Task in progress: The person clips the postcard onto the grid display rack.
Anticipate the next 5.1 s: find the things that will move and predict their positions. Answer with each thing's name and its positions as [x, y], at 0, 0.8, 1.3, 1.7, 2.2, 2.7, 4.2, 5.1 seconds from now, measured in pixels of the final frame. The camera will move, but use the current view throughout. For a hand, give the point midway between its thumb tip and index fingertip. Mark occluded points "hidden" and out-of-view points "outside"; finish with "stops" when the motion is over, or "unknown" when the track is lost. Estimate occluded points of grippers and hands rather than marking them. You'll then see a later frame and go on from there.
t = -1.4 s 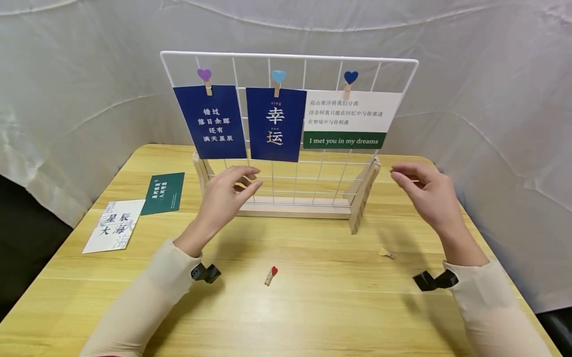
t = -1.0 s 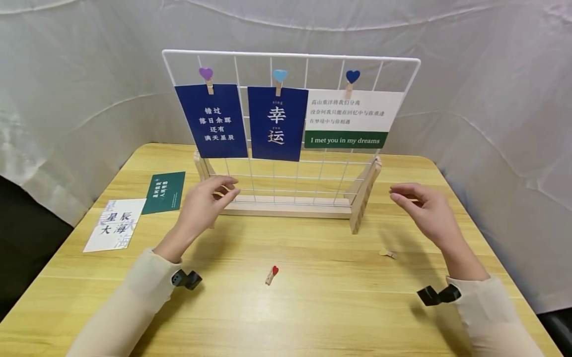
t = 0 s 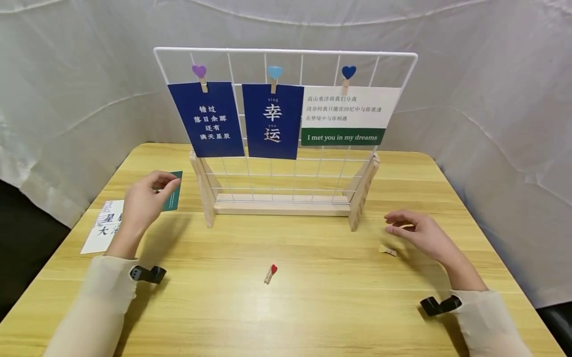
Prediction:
yellow heart clothespin: [388, 250] [388, 250] [388, 250] [386, 246] [384, 245] [385, 246] [383, 242] [379, 241]
left hand: [179, 180] [151, 192] [128, 206] [114, 212] [112, 219] [101, 230] [124, 216] [124, 211]
right hand: [387, 224] [383, 237] [384, 242] [385, 243] [385, 243] [383, 239] stops

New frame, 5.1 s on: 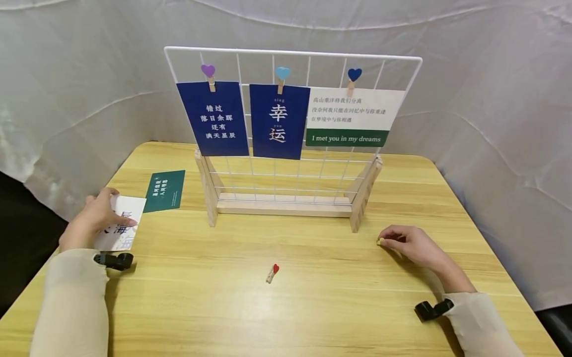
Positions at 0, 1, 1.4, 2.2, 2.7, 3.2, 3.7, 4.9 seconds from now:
white postcard with large Chinese characters: [117, 223] [123, 209] [126, 206] [125, 197] [131, 197] [145, 199] [171, 201] [206, 206]
yellow heart clothespin: [381, 242] [378, 230] [363, 223] [350, 222] [345, 225] [341, 224] [339, 225] [330, 227]
left hand: [127, 209] [120, 195] [120, 193] [116, 191] [120, 192] [131, 192] [161, 193] [197, 199]
right hand: [381, 240] [377, 224] [363, 219] [349, 219] [344, 221] [342, 221] [338, 222] [330, 223]

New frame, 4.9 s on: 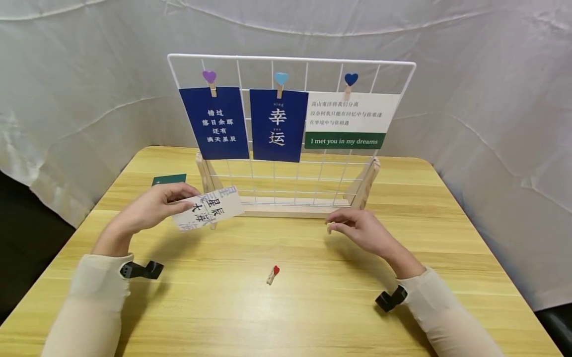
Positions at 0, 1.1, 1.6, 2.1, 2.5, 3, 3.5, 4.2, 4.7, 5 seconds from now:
white postcard with large Chinese characters: [207, 208] [232, 208] [242, 205] [255, 202] [255, 198] [252, 194] [251, 190] [251, 186] stops
yellow heart clothespin: [329, 228] [299, 209] [290, 197] [283, 182] [276, 172] [267, 164] [252, 156] stops
left hand: [199, 201] [222, 200] [227, 199] [235, 202] [235, 203] [234, 203] [235, 199] [236, 196] stops
right hand: [330, 224] [299, 205] [289, 194] [283, 176] [278, 167] [268, 160] [252, 151] stops

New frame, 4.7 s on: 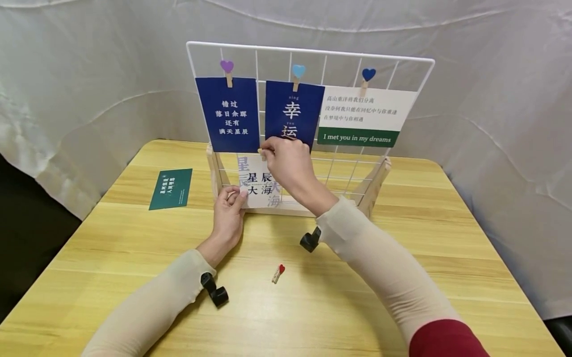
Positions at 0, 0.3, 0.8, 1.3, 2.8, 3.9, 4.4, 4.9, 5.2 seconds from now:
left hand: [244, 191] [245, 190] [246, 189] [246, 188] [240, 181] [226, 186] [203, 177] [188, 177] [182, 179]
right hand: [263, 148] [263, 148] [266, 146] [285, 166] [308, 193] [298, 222] [292, 236] [287, 250] [285, 257]

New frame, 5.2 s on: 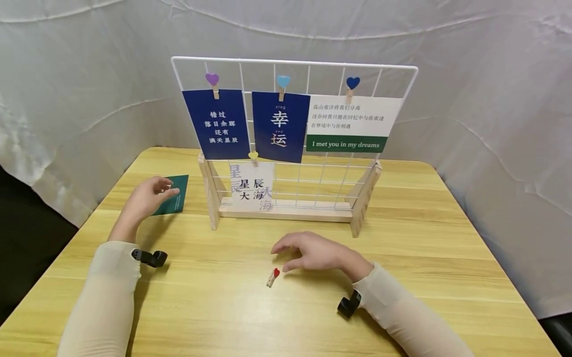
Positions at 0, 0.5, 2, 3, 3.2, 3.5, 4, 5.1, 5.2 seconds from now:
dark green postcard: [170, 194] [170, 194] [166, 198] [163, 202] [165, 201] [166, 202] [172, 197] [157, 164] [157, 163]
left hand: [177, 185] [164, 190] [152, 210] [149, 215] [151, 215] [154, 210] [154, 201] [145, 171] [145, 170]
right hand: [279, 262] [277, 272] [276, 277] [275, 277] [275, 277] [276, 277] [279, 273] [279, 268] [279, 268]

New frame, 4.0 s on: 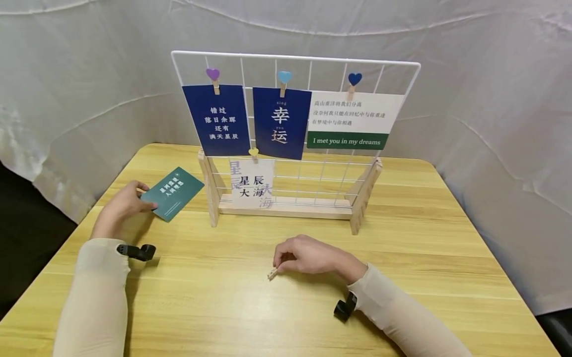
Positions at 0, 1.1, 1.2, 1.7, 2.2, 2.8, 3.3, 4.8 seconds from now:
dark green postcard: [173, 193] [164, 157] [165, 156] [167, 152] [171, 150] [181, 154] [180, 149] [167, 135]
red heart clothespin: [273, 273] [275, 267] [275, 267] [275, 263] [278, 264] [279, 260] [279, 258] [284, 247]
left hand: [154, 198] [144, 167] [144, 167] [148, 163] [150, 162] [161, 160] [162, 157] [143, 151]
right hand: [279, 270] [279, 265] [279, 265] [280, 261] [280, 261] [283, 257] [282, 254] [288, 243]

